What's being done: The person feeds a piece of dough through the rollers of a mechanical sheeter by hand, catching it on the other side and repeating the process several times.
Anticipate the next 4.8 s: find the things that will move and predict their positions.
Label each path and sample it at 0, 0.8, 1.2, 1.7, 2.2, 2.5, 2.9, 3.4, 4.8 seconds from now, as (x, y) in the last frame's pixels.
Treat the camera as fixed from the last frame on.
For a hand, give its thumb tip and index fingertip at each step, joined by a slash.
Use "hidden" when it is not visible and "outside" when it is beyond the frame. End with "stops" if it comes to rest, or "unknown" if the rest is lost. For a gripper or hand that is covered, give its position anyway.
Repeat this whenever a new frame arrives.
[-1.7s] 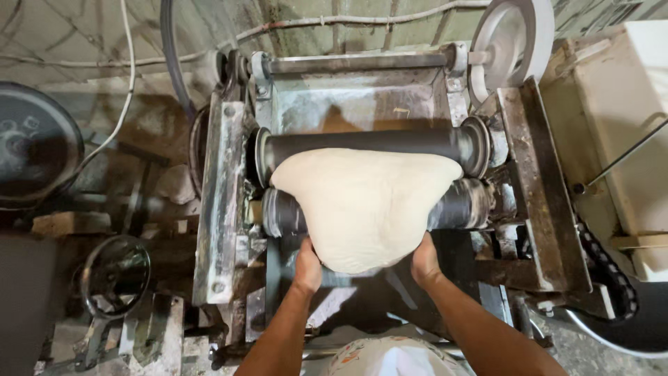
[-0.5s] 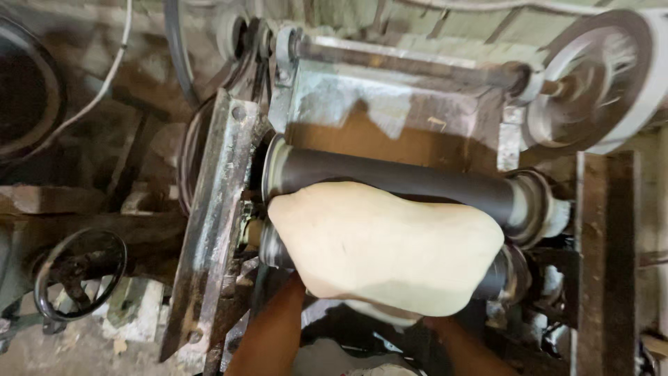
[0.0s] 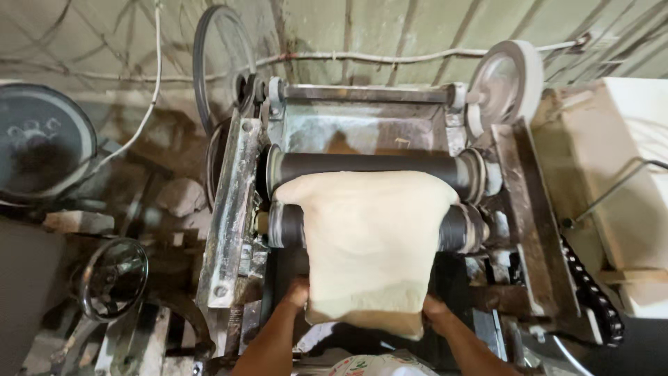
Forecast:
large piece of pale dough: (367, 245) (379, 226) (371, 233) (367, 237) (369, 236) (372, 232) (367, 219) (371, 215) (376, 211)
left hand: (322, 275)/(328, 277) (306, 239)/(295, 226) (311, 224)/(312, 228) (322, 237)/(329, 238) (307, 244)/(325, 239) (326, 238)/(324, 242) (302, 269)/(295, 262) (329, 229)/(331, 225) (344, 222)/(343, 212)
right hand: (408, 288)/(401, 296) (473, 259)/(455, 260) (410, 229)/(405, 233) (404, 259)/(396, 264) (428, 258)/(414, 252) (437, 243)/(425, 251) (449, 259)/(445, 264) (414, 224)/(402, 224) (414, 229)/(399, 226)

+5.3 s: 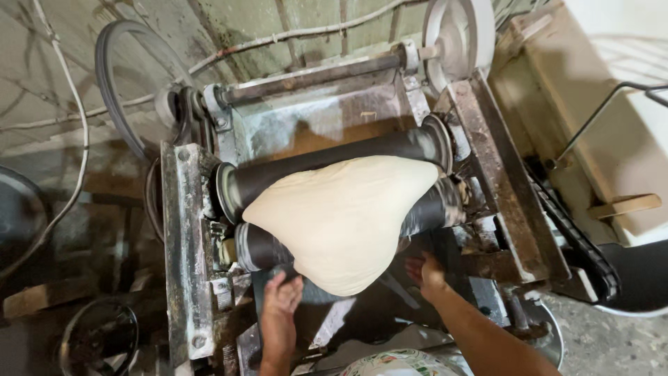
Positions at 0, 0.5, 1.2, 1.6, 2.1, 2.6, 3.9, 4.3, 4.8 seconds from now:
large piece of pale dough: (342, 217) (342, 233) (331, 233) (335, 223) (338, 223) (337, 235) (337, 234) (345, 227) (336, 217)
left hand: (269, 285)/(286, 274) (297, 235)/(310, 235) (253, 284)/(292, 259) (287, 287)/(306, 295) (289, 251)/(306, 241) (256, 286)/(300, 261) (261, 270)/(293, 249) (289, 290)/(304, 295) (299, 249)/(307, 238)
right hand: (423, 248)/(410, 252) (381, 221)/(370, 229) (410, 236)/(377, 236) (406, 255)/(396, 261) (379, 231)/(363, 229) (436, 241)/(406, 239) (421, 240)/(386, 241) (400, 255)/(391, 261) (385, 230)/(373, 226)

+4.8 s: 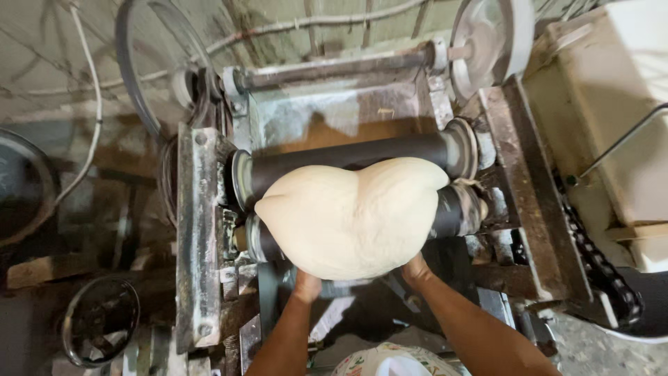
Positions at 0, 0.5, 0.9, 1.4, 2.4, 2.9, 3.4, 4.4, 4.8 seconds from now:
large piece of pale dough: (351, 217) (354, 225) (353, 220) (353, 226) (369, 220) (364, 234) (356, 222) (355, 243) (355, 236)
left hand: (312, 246)/(320, 235) (292, 270)/(311, 251) (301, 268)/(315, 274) (302, 258)/(309, 247) (323, 251)/(329, 243) (272, 266)/(297, 245) (299, 231)/(299, 230) (321, 258)/(334, 251) (307, 263)/(318, 255)
right hand: (400, 234)/(387, 229) (444, 249)/(413, 243) (407, 255)/(398, 259) (402, 243)/(390, 235) (404, 234)/(392, 232) (441, 260)/(421, 254) (423, 217)/(416, 222) (405, 263)/(392, 266) (423, 252)/(403, 247)

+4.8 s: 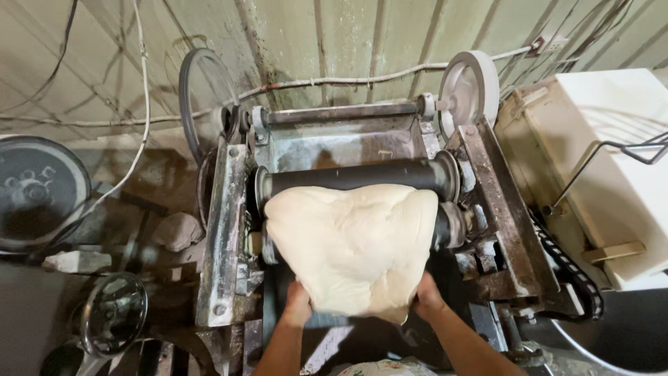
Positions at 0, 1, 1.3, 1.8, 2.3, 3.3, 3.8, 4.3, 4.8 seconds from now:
large piece of pale dough: (353, 247) (363, 244) (358, 233) (358, 243) (356, 242) (357, 248) (363, 242) (358, 227) (358, 239)
left hand: (308, 270)/(318, 265) (314, 260)/(326, 266) (312, 252)/(318, 245) (289, 292)/(295, 299) (316, 238)/(326, 239) (315, 269)/(327, 278) (309, 258)/(326, 252) (290, 271)/(295, 255) (328, 229)/(337, 232)
right hand: (414, 262)/(396, 258) (391, 233)/(380, 242) (387, 237)/(374, 243) (422, 269)/(412, 274) (391, 237)/(380, 243) (400, 251)/(391, 257) (394, 255)/(384, 254) (452, 266)/(429, 264) (394, 240)/(381, 244)

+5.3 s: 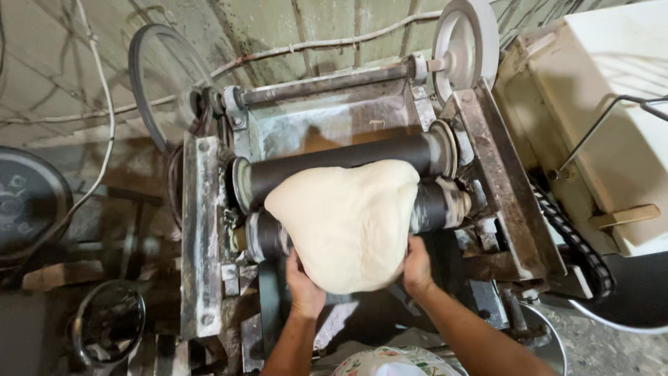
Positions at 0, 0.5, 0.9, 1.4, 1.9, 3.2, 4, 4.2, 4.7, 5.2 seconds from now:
large piece of pale dough: (347, 222) (342, 221) (348, 218) (343, 222) (365, 218) (351, 219) (345, 209) (347, 201) (345, 248) (342, 211)
left hand: (297, 251)/(315, 240) (302, 281)/(307, 280) (314, 216)/(323, 214) (278, 252)/(302, 239) (303, 273)/(313, 278) (297, 275)/(307, 289) (262, 274)/(294, 253) (280, 274)/(290, 266) (324, 319)/(315, 317) (329, 327)/(318, 317)
right hand: (409, 234)/(387, 231) (418, 258)/(409, 263) (392, 219)/(382, 223) (410, 232)/(383, 231) (405, 252)/(396, 260) (409, 240)/(399, 249) (423, 248)/(397, 240) (432, 249)/(416, 249) (391, 255)/(385, 262) (398, 236)/(389, 241)

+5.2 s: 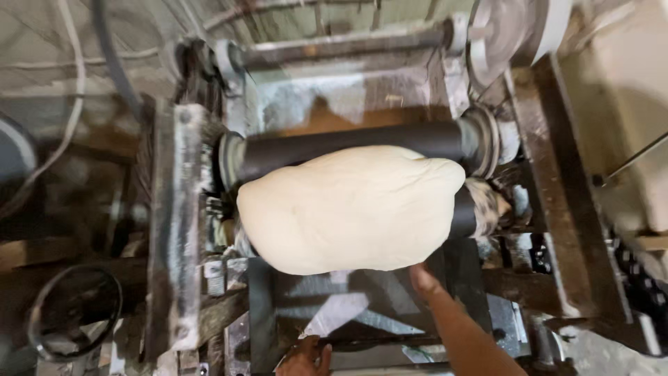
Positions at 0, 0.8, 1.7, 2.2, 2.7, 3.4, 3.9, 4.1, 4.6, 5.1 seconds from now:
large piece of pale dough: (350, 210) (356, 216) (351, 229) (356, 223) (364, 230) (364, 235) (365, 220) (368, 225) (361, 213) (359, 253)
left hand: (328, 347)/(316, 333) (266, 285)/(297, 276) (289, 256)/(305, 264) (266, 206)/(288, 207) (314, 235)/(335, 238) (287, 262)/(312, 252) (289, 280)/(297, 287) (303, 233)/(320, 237) (299, 250)/(308, 238) (272, 293)/(300, 259)
right hand: (414, 245)/(403, 249) (426, 243)/(414, 242) (444, 220)/(433, 222) (424, 206)/(414, 210) (412, 245)/(400, 246) (470, 263)/(433, 243) (435, 262)/(428, 265) (414, 226)/(406, 230) (418, 242)/(406, 232) (475, 259)/(425, 250)

